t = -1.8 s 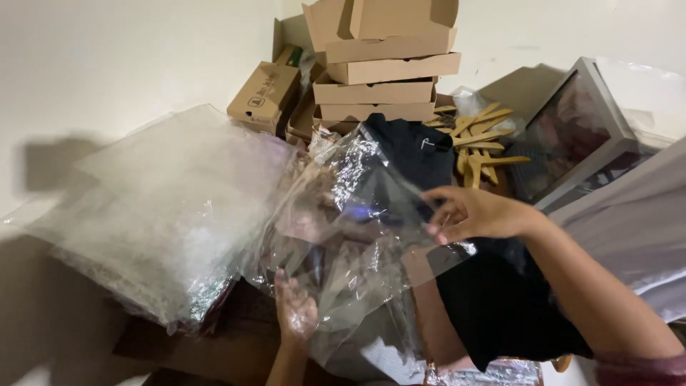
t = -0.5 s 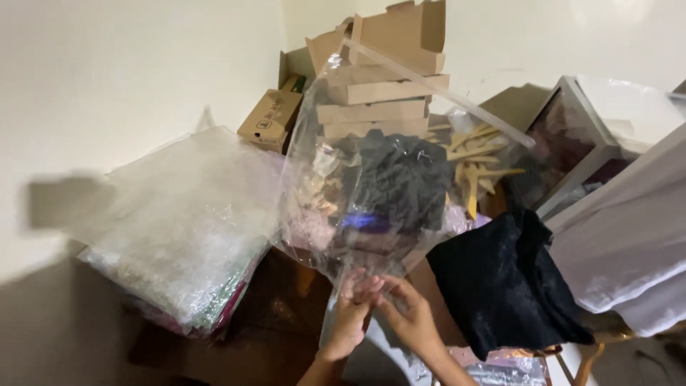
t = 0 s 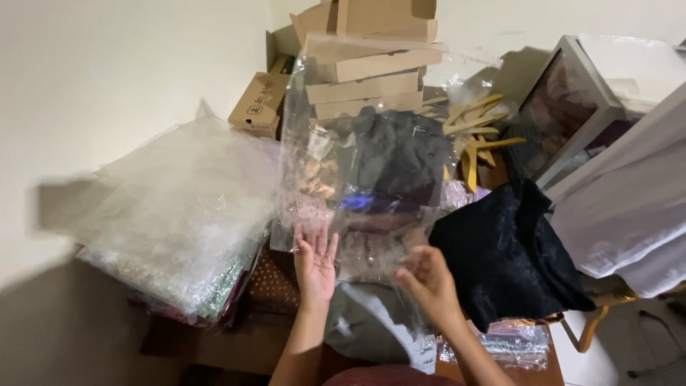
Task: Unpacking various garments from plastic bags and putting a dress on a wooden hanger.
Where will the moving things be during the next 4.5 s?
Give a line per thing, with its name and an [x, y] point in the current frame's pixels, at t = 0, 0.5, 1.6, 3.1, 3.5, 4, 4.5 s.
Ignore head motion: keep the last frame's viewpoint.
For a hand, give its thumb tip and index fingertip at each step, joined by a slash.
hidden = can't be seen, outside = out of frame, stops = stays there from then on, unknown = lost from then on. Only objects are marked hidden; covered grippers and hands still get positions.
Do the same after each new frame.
clear plastic bag: [370, 155] [360, 197] [255, 212] [211, 191] hidden hidden hidden
left hand: [299, 244]/[300, 222] [246, 256]/[257, 235] [129, 308]/[148, 278] [279, 373]/[284, 361] [356, 313]/[340, 302] [366, 295]/[368, 293] [359, 275]/[334, 252]
right hand: [405, 269]/[412, 254] [386, 312]/[384, 296] [343, 204]/[357, 171] [349, 293]/[341, 280] [392, 325]/[389, 311] [403, 331]/[401, 314] [473, 329]/[464, 306]

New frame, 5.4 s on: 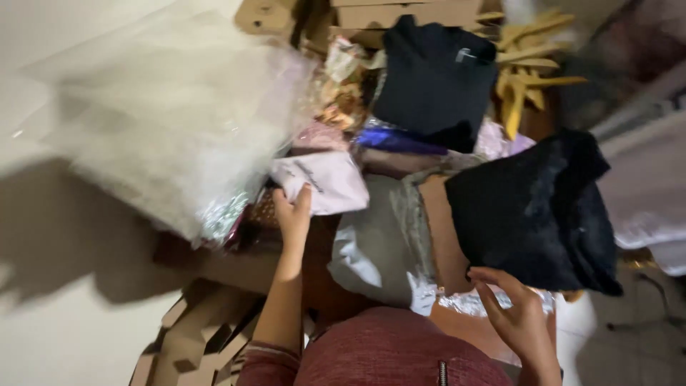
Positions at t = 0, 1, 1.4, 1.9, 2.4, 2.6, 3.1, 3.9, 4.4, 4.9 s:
pale pink packet with lettering: [322, 182] [312, 207] [312, 207] [312, 207] hidden hidden hidden hidden hidden hidden
stack of folded black velvet and pink garments: [527, 214] [527, 217] [536, 222] [544, 232] [372, 170] [306, 174] [312, 187] stops
bagged gray-blue garments: hidden hidden hidden hidden [455, 206] [455, 206] [455, 206] [477, 211] [509, 221] [485, 232]
left hand: [310, 189]/[296, 191] [437, 179]/[437, 180] [440, 193]/[450, 190] [456, 197]/[462, 189] [314, 185]/[316, 182] [270, 197]/[260, 198] [334, 228]/[307, 195] [411, 254]/[398, 226] [432, 263]/[427, 224] [431, 269]/[427, 233]
right hand: [477, 285]/[475, 271] [546, 301]/[570, 297] [538, 286]/[519, 272] [522, 276]/[510, 282] [385, 218]/[393, 202] [324, 202]/[333, 190] [404, 238]/[404, 223] [458, 242]/[458, 227] [493, 241]/[528, 217] [452, 184]/[466, 168]

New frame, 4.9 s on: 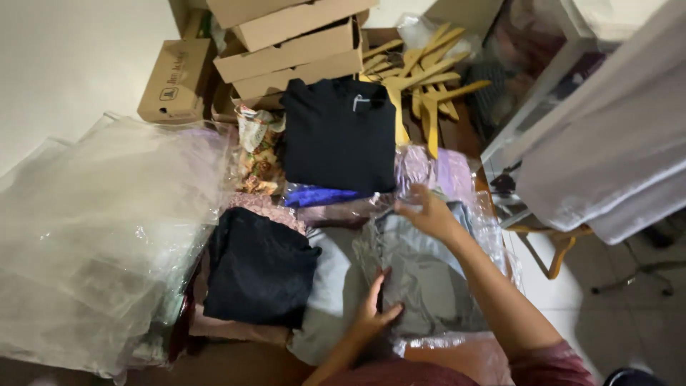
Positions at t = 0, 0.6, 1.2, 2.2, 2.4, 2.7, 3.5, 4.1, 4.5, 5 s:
bagged gray-blue garments: [423, 277] [436, 284] stops
folded black top with white tag string: [339, 135] [326, 135] [331, 173] [343, 341] stops
navy and white gingham shirt: hidden hidden [356, 108] [328, 153] [328, 207] [332, 225] [310, 256] [328, 275] [354, 243] [463, 175]
clear plastic bag: hidden hidden hidden [326, 155] [327, 208] [337, 223] [333, 254] [345, 271] [363, 240] [214, 208]
left hand: [401, 306]/[387, 270] [403, 308]/[393, 274] [319, 255]/[318, 234] [319, 288]/[308, 273] [312, 248]/[329, 247] [303, 260]/[314, 249] [272, 304]/[290, 278] [270, 294]/[291, 268] [259, 260]/[283, 244] [133, 313]/[145, 265]
right hand: [396, 215]/[407, 193] [353, 158]/[383, 145] [370, 203]/[382, 202] [348, 183]/[337, 176] [337, 273]/[326, 265] [406, 237]/[401, 236] [477, 230]/[474, 227] [391, 297]/[399, 225] [402, 249]/[415, 208] [496, 187]/[514, 152]

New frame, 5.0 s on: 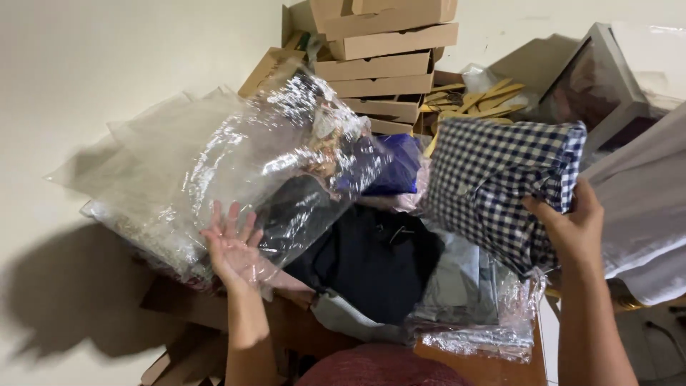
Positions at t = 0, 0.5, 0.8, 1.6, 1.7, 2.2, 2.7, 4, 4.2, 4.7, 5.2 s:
navy and white gingham shirt: [504, 188] [398, 255] [396, 250] stops
clear plastic bag: [284, 172] [338, 156] [363, 168] [406, 143] [408, 136] [434, 191] [424, 214] [243, 151] [182, 151] [212, 164] [160, 158]
left hand: [206, 234]/[218, 204] [252, 222]/[261, 191] [269, 227]/[282, 197] [382, 267]/[385, 251] [388, 269]/[387, 243] [343, 239]/[345, 222] [330, 233]/[339, 225] [174, 232]/[173, 215] [164, 250]/[164, 238] [163, 170]/[139, 154] [167, 163]/[140, 153]
right hand: [532, 204]/[554, 178] [423, 220]/[422, 211] [464, 210]/[442, 193] [471, 184]/[464, 169] [419, 226]/[418, 207] [452, 239]/[443, 225] [461, 294]/[460, 286] [354, 161]/[364, 135] [301, 156]/[302, 140] [278, 155]/[294, 139] [250, 166]/[261, 148]

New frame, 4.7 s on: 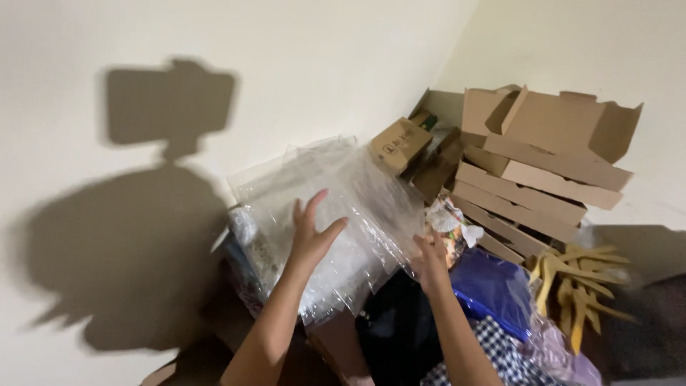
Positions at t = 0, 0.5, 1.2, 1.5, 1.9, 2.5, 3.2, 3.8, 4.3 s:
clear plastic bag: [359, 220] [347, 206] [365, 231] hidden hidden hidden hidden hidden hidden
royal blue satin garment: [493, 289] [493, 289] [493, 289] [493, 289] [493, 289] [493, 289] [606, 306] [529, 379] outside
clear plastic bag: [493, 289] [493, 289] [493, 289] [493, 289] [493, 289] [493, 289] [615, 308] [531, 381] outside
pile of empty clear plastic bags: [316, 220] [325, 215] [332, 220] stops
left hand: [349, 220]/[326, 191] [353, 215]/[323, 188] [340, 310]/[326, 300] [457, 367]/[464, 357] outside outside/[484, 378] [524, 359]/[507, 326] [482, 335]/[490, 329] [505, 377]/[503, 352]
right hand: [418, 240]/[431, 228] [394, 240]/[403, 224] [386, 292]/[413, 260] [458, 356]/[473, 323] outside/[511, 382] [533, 321]/[544, 328] [616, 351]/[630, 338] outside outside

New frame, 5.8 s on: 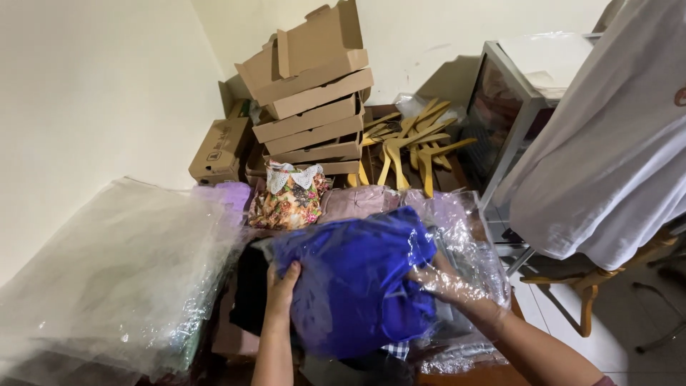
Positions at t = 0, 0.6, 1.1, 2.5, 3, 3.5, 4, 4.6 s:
royal blue satin garment: [354, 281] [444, 207] [394, 231] [307, 280] stops
clear plastic bag: [386, 277] [334, 238] [255, 188] [331, 171] [361, 190] [368, 189] [379, 187] [363, 265]
left hand: [297, 264]/[299, 246] [225, 246]/[231, 236] [183, 251]/[179, 235] [330, 277]/[312, 243] [349, 291]/[336, 252] [343, 291]/[346, 268] [331, 291]/[350, 280] [317, 280]/[337, 270]
right hand: [403, 280]/[408, 243] [494, 204]/[494, 197] [437, 201]/[429, 189] [447, 124]/[441, 128] [461, 130]/[456, 130] [454, 122]/[448, 125] [464, 135]/[458, 136] [412, 280]/[414, 260]

